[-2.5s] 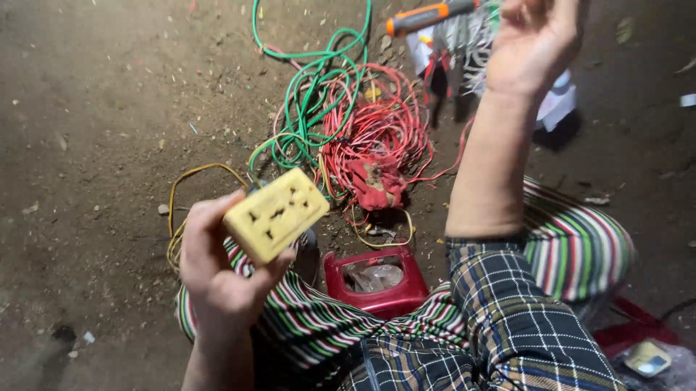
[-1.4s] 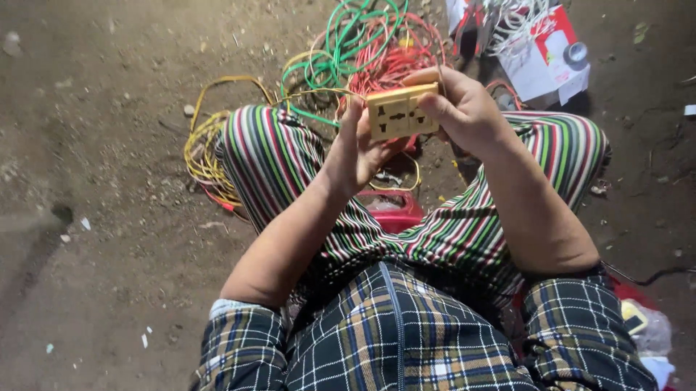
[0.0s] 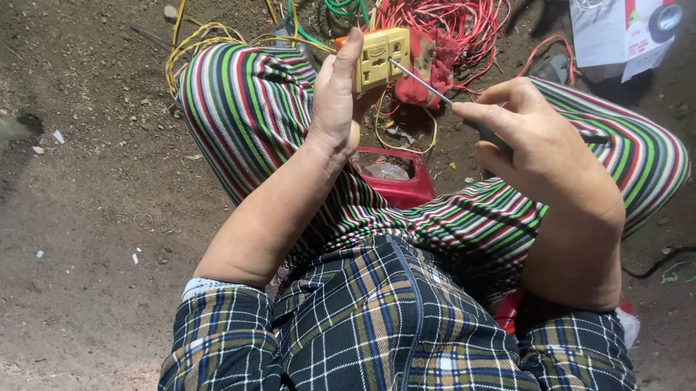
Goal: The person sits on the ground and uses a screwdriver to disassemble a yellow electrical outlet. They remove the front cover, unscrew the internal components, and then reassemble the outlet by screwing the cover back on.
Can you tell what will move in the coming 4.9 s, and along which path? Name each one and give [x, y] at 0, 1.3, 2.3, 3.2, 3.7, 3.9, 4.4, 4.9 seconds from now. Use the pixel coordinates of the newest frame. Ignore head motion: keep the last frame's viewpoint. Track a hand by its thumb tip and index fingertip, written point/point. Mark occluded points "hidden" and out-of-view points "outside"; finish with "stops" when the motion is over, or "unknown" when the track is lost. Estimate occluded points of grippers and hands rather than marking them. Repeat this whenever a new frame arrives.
orange and gray screwdriver: [468, 115] [485, 93] [487, 91] [482, 99] [473, 108] [470, 98] [481, 81] [472, 95]
left hand: [353, 43]/[378, 44] [366, 49]/[366, 50] [362, 51]/[365, 49] [369, 51]/[368, 55] [378, 55]/[372, 52] [370, 46]/[369, 53] [365, 44]/[366, 51] [373, 47]/[367, 53]
right hand: [482, 153]/[459, 107] [509, 129]/[505, 103] [506, 116]/[529, 87] [503, 121]/[519, 97] [494, 129]/[500, 113] [492, 127]/[493, 100] [532, 81]/[534, 77] [493, 124]/[502, 97]

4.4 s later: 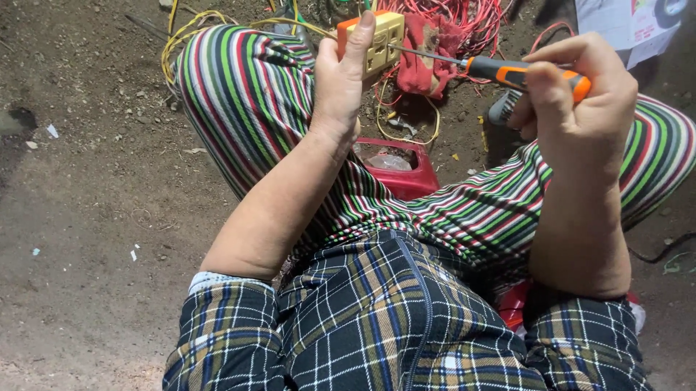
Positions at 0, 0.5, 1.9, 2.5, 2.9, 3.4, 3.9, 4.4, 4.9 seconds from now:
orange and gray screwdriver: [486, 67] [476, 82] [480, 74] [479, 72] [500, 48] [483, 64] [483, 63] [489, 59] [504, 44]
right hand: [540, 67]/[541, 63] [497, 112]/[508, 84] [508, 93]/[520, 75] [496, 112]/[510, 81] [558, 63]/[575, 37] [527, 88]/[534, 57] [499, 98]/[504, 87] [525, 91]/[565, 54] [530, 94]/[598, 5]

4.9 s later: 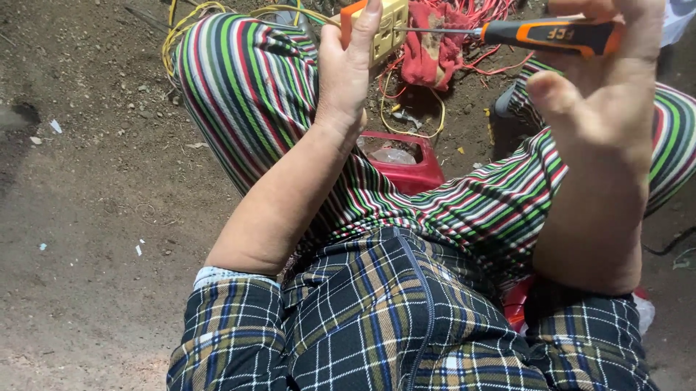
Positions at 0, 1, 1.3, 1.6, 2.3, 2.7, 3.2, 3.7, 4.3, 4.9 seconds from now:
yellow and orange electrical outlet: [381, 27] [384, 30] [387, 31] [386, 32] [392, 28] [413, 39] [431, 22] [427, 3] outside outside
orange and gray screwdriver: [506, 33] [510, 40] [514, 35] [503, 44] [519, 47] [559, 58] [639, 52] [613, 43] [612, 50] [600, 57]
left hand: [369, 16]/[365, 35] [371, 18]/[370, 35] [373, 18]/[372, 37] [375, 17]/[373, 35] [373, 15]/[378, 21] [417, 8]/[401, 15] outside outside outside outside
right hand: [534, 84]/outside [562, 47]/[599, 23] [574, 78]/[625, 15] [547, 69]/[596, 38] [561, 83]/[604, 24] [583, 82]/[656, 39] [665, 58]/outside [646, 72]/outside [587, 93]/[658, 58] [564, 92]/[682, 34]

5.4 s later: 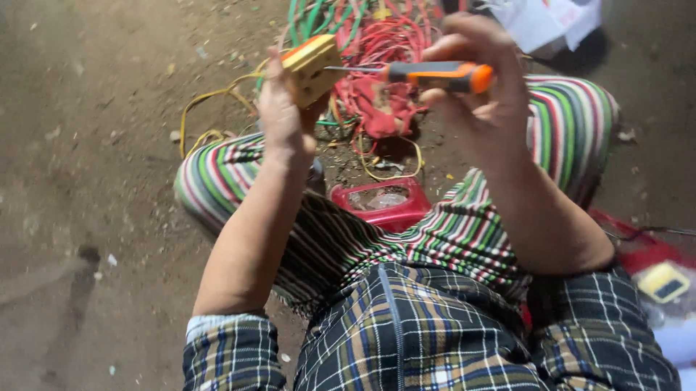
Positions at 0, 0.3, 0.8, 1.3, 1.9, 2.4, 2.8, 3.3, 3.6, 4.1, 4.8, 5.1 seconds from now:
yellow and orange electrical outlet: [308, 70] [314, 70] [335, 97] [343, 94] [349, 92] [370, 96] [374, 142] [334, 99] [325, 95] [344, 108] [340, 102] [339, 102]
orange and gray screwdriver: [406, 72] [399, 74] [410, 82] [415, 94] [417, 106] [430, 100] [421, 117] [464, 68] [497, 86] [453, 61] [432, 69] [423, 75]
left hand: [270, 57]/[306, 52] [273, 57]/[308, 51] [290, 83]/[328, 85] [307, 83]/[335, 79] [302, 85]/[347, 78] [294, 95]/[308, 133] [351, 104]/[389, 124] [285, 79]/[344, 65] [281, 74]/[339, 75] [306, 83]/[365, 85] [303, 81]/[358, 85] [304, 84]/[356, 82]
right hand: [424, 102]/[457, 36] [425, 89]/[448, 59] [434, 76]/[468, 33] [436, 108]/[456, 90] [381, 93]/[381, 61] [407, 92]/[390, 79] [396, 130]/[381, 105] [511, 15]/[493, 2] [611, 34]/[571, 7] [561, 18]/[516, 23] [537, 44]/[501, 30] [526, 55]/[488, 35]

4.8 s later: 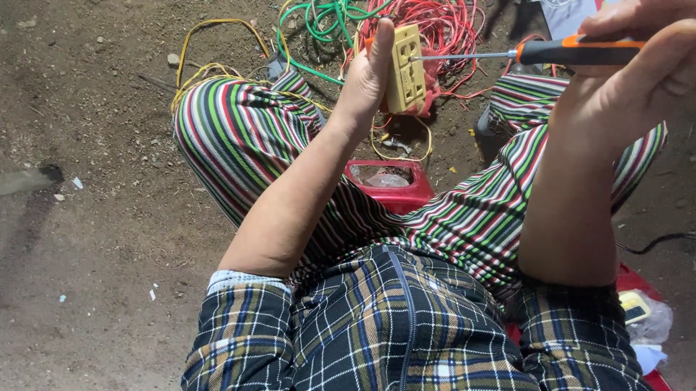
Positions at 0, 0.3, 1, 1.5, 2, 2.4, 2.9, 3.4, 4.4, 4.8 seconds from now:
yellow and orange electrical outlet: [403, 68] [403, 68] [396, 61] [394, 52] [393, 53] [392, 53] [386, 50] [390, 51] stops
orange and gray screwdriver: [537, 52] [532, 56] [529, 42] [532, 29] [528, 42] [527, 42] [512, 44] [515, 41] [517, 38] [520, 29]
left hand: [380, 34]/[420, 54] [380, 37]/[418, 51] [372, 34]/[405, 58] [363, 28]/[409, 44] [365, 26]/[392, 54] [367, 29]/[394, 49] [363, 27]/[390, 40] [368, 30]/[390, 42] stops
right hand: [692, 48]/[634, 24] [687, 57]/[626, 26] [643, 24]/outside [608, 21]/outside [589, 58]/outside [586, 54]/outside [571, 38]/outside [571, 65]/[595, 10] [578, 57]/[598, 9] [593, 32]/outside

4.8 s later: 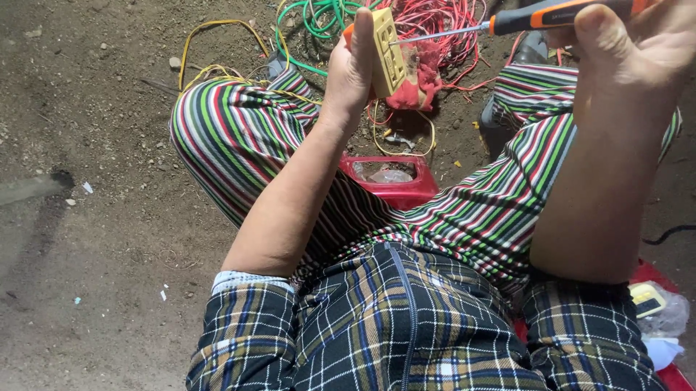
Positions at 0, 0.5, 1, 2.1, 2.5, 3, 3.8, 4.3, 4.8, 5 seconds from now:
orange and gray screwdriver: [513, 21] [515, 23] [515, 24] [523, 23] [520, 23] [521, 18] [527, 17] stops
right hand: [589, 20]/outside [583, 39]/outside outside [587, 47]/outside outside [599, 14]/outside outside [595, 30]/outside outside [599, 14]/outside

